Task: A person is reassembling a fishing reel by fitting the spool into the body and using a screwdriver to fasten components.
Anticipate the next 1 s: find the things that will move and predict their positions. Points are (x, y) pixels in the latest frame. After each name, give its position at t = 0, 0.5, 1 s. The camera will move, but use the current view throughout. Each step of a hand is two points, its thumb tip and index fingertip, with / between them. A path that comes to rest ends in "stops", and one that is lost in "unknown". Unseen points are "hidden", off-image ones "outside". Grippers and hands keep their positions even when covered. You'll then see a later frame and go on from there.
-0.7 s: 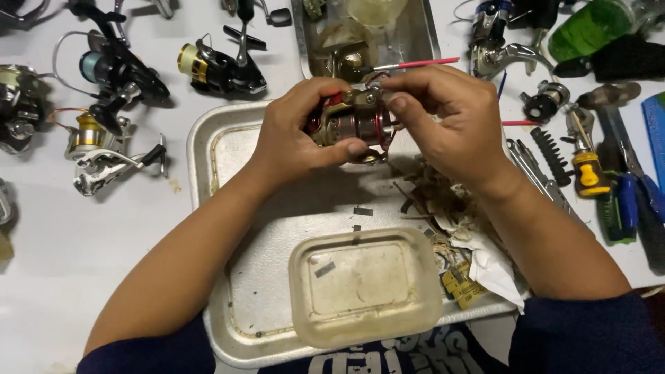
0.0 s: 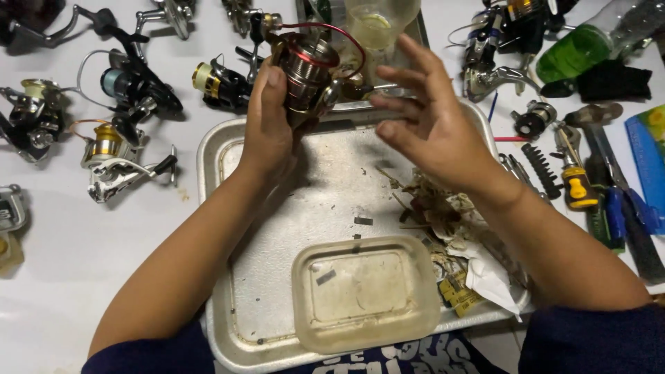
red and silver spinning reel: (304, 75) (386, 23) hidden
left hand: (280, 70)/(304, 54) (336, 39)/outside (390, 153)/(401, 95)
right hand: (380, 126)/(406, 38) (368, 53)/outside unknown

